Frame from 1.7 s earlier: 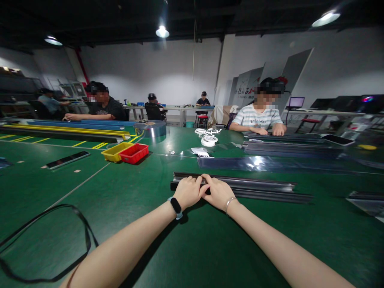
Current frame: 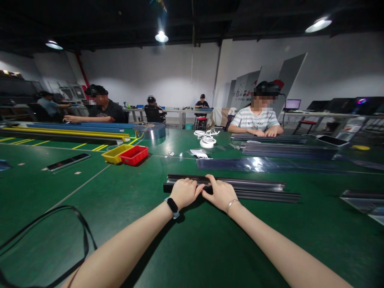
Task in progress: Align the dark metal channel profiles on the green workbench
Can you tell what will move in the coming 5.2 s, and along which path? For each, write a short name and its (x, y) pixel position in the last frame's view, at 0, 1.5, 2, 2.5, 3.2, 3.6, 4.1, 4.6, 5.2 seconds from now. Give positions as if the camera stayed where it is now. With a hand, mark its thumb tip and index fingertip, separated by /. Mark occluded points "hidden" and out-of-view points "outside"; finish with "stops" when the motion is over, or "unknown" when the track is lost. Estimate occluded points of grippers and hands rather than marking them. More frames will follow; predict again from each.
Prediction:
left hand: (203, 187)/(195, 188) (206, 189)/(201, 185) (205, 188)/(201, 185) (205, 187)/(201, 185) (207, 190)/(202, 187) (207, 190)/(205, 185) (207, 190)/(204, 186) stops
right hand: (204, 190)/(208, 177) (202, 193)/(203, 178) (203, 193)/(203, 178) (204, 194)/(202, 182) (205, 194)/(203, 180) (204, 194)/(202, 182) stops

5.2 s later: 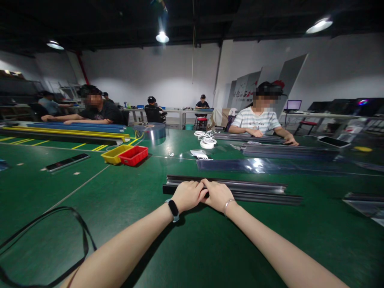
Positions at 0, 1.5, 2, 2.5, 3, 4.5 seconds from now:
right hand: (201, 196)/(203, 185) (201, 193)/(209, 191) (201, 193)/(208, 191) (203, 193)/(206, 189) (203, 195)/(203, 184) (203, 195)/(203, 181)

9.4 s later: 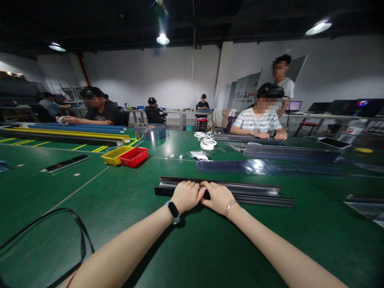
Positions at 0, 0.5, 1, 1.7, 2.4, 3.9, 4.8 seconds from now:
right hand: (202, 197)/(202, 187) (202, 198)/(202, 186) (202, 197)/(204, 185) (203, 195)/(211, 191) (203, 194)/(213, 192) (204, 193)/(212, 193) (203, 195)/(208, 191)

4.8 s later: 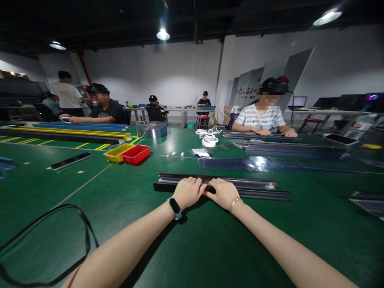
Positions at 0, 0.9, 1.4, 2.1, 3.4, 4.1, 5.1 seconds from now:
right hand: (205, 191)/(209, 188) (205, 192)/(206, 183) (205, 192)/(206, 182) (205, 191)/(205, 181) (205, 192)/(206, 179) (206, 192)/(206, 179) (210, 184)/(214, 188)

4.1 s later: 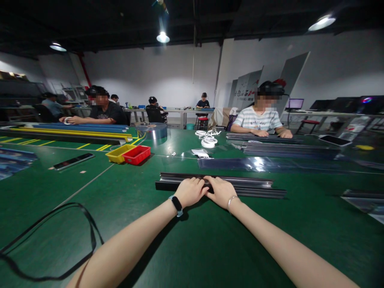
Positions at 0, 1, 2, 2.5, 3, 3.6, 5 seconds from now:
long dark metal channel profile: (218, 186) (215, 187) (210, 187) (210, 186) (210, 185) (209, 186) (206, 187)
left hand: (208, 189)/(203, 185) (207, 187)/(200, 186) (202, 184)/(194, 186) (204, 186)/(197, 186) (204, 185)/(197, 187) stops
right hand: (206, 191)/(205, 179) (209, 182)/(214, 187) (208, 181)/(215, 188) (208, 182)/(214, 187) (210, 183)/(212, 184) (211, 181)/(215, 186) (206, 184)/(211, 189)

